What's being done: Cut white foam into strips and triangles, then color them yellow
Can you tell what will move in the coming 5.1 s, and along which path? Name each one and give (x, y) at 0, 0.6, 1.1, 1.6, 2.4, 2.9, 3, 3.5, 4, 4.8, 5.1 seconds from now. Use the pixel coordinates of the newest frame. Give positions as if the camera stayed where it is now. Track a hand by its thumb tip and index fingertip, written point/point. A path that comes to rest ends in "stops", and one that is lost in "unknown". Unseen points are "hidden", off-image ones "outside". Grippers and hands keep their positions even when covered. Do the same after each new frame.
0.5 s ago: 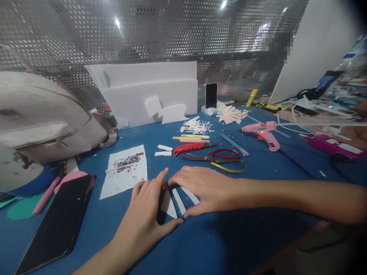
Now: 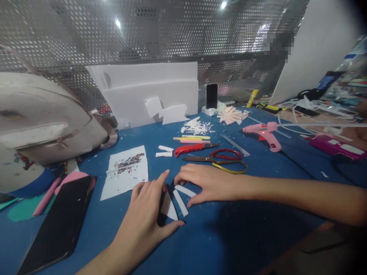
white foam strip: (164, 154) (161, 156) (190, 182) (199, 198) stops
white foam strip: (166, 148) (166, 148) (166, 148) (165, 148) (163, 184) (159, 184) (159, 183) (158, 183) (151, 181) (156, 181) (156, 181)
left hand: (179, 219)/(169, 173) (178, 217)/(170, 175) (178, 217)/(171, 175) (179, 217)/(171, 175) (155, 182)/(153, 177) (155, 182)/(152, 190) (155, 182)/(151, 190) (153, 181)/(150, 188) stops
right hand: (189, 204)/(180, 189) (164, 156)/(161, 154) (189, 186)/(183, 177) (177, 166)/(172, 158) (163, 182)/(159, 178) (155, 179)/(160, 180) (155, 178)/(162, 181) (158, 174)/(161, 177) (154, 176)/(158, 177) (157, 175)/(159, 177) (157, 177)/(160, 180)

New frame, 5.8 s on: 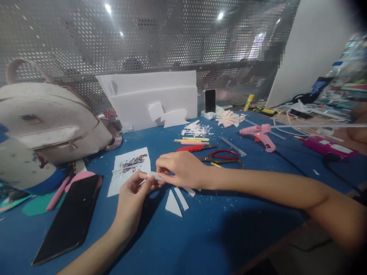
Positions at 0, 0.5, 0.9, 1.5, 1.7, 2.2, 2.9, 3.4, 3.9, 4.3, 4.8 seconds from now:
white foam strip: (157, 176) (159, 177) (157, 177) (160, 178) (161, 179) (161, 179) (156, 176) (154, 179) (153, 182) (148, 177) (152, 180)
left hand: (156, 176)/(154, 181) (156, 176)/(152, 182) (155, 176)/(152, 181) (156, 177)/(152, 184) (155, 177)/(153, 184) (157, 177)/(154, 184) (150, 176)/(147, 181) (146, 175)/(143, 179) (147, 176)/(144, 179) (154, 176)/(153, 174) (159, 178)/(154, 177)
right hand: (159, 174)/(165, 176) (167, 172)/(168, 173) (166, 176)/(170, 178) (162, 170)/(163, 170) (156, 173)/(161, 174) (155, 172)/(159, 173) (160, 171)/(161, 171) (168, 183)/(168, 185) (171, 152)/(170, 151) (197, 122)/(198, 118) (162, 174)/(161, 173)

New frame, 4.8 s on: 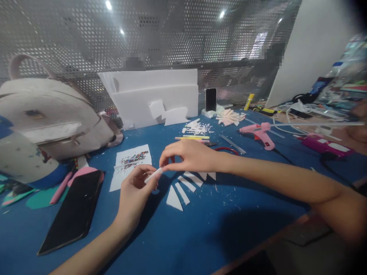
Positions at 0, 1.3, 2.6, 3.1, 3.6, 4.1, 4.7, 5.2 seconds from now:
white foam strip: (187, 184) (187, 184) (187, 184) (188, 193) (188, 192) (188, 196) stops
white foam strip: (194, 179) (194, 179) (190, 176) (193, 185) (194, 185) (193, 185) (194, 192) (195, 189)
white foam strip: (154, 175) (176, 185) hidden (200, 191) (199, 192) (201, 186) (201, 185) (200, 177)
left hand: (161, 173)/(156, 172) (169, 188)/(171, 184) (159, 200)/(171, 178) (176, 210)/(173, 172) (182, 217)/(176, 175) (185, 213)/(186, 185) (184, 207)/(187, 194) (183, 206)/(186, 188)
right hand: (164, 169)/(163, 168) (177, 185)/(174, 180) (192, 179)/(184, 168) (196, 200)/(182, 179) (195, 196)/(183, 178) (195, 194)/(185, 180) (197, 192)/(186, 184) (198, 175)/(190, 180)

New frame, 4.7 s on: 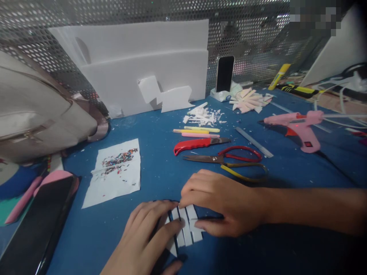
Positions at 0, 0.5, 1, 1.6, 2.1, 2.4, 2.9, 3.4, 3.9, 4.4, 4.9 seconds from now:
white foam strip: (194, 223) (194, 222) (193, 220) (194, 222) (193, 223) (193, 223) (194, 227) (207, 212) (207, 215) (204, 218) (205, 226)
white foam strip: (205, 221) (204, 208) (219, 223) (219, 223) (219, 223) (217, 222) (204, 259) (200, 224) (194, 225) stops
left hand: (177, 251)/(183, 227) (176, 249)/(182, 219) (167, 243)/(179, 219) (167, 245)/(185, 227) (167, 250)/(186, 233) (167, 250)/(185, 234) (167, 253)/(188, 236) (166, 253)/(185, 241) (166, 252)/(186, 241) (167, 249)/(180, 221) (169, 246)/(162, 195)
right hand: (198, 229)/(183, 212) (201, 200)/(187, 207) (200, 197)/(195, 200) (194, 201)/(190, 204) (219, 243)/(205, 211) (231, 244)/(209, 212) outside/(188, 231) (213, 250)/(195, 206) (206, 253)/(190, 195) (214, 251)/(189, 203) (187, 262)/(175, 205)

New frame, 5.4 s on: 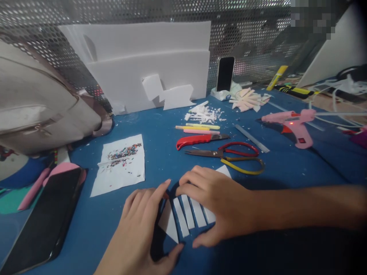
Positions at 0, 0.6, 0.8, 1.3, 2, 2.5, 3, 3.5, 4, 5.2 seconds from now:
white foam strip: (209, 213) (208, 212) (208, 208) (207, 203) stops
small white foam triangle: hidden hidden hidden hidden (215, 179) (213, 180) (212, 181) (213, 187) (215, 189) (219, 185)
small white foam triangle: (224, 171) (224, 171) (225, 172) (226, 174) (227, 177) (223, 185) (223, 195) (227, 198) (229, 200) (234, 199)
left hand: (170, 231)/(170, 183) (171, 230)/(171, 183) (172, 231)/(172, 183) (171, 231)/(171, 184) (172, 230)/(172, 186) (173, 229)/(173, 185) (172, 229)/(172, 185) (172, 228)/(171, 184) (175, 231)/(171, 185) (179, 238)/(172, 184)
right hand: (194, 244)/(178, 198) (202, 234)/(179, 197) (205, 233)/(182, 192) (211, 231)/(187, 186) (227, 197)/(206, 171) (235, 187)/(220, 186) (233, 194)/(224, 178) (231, 206)/(220, 185) (236, 214)/(218, 187) (233, 212)/(214, 180)

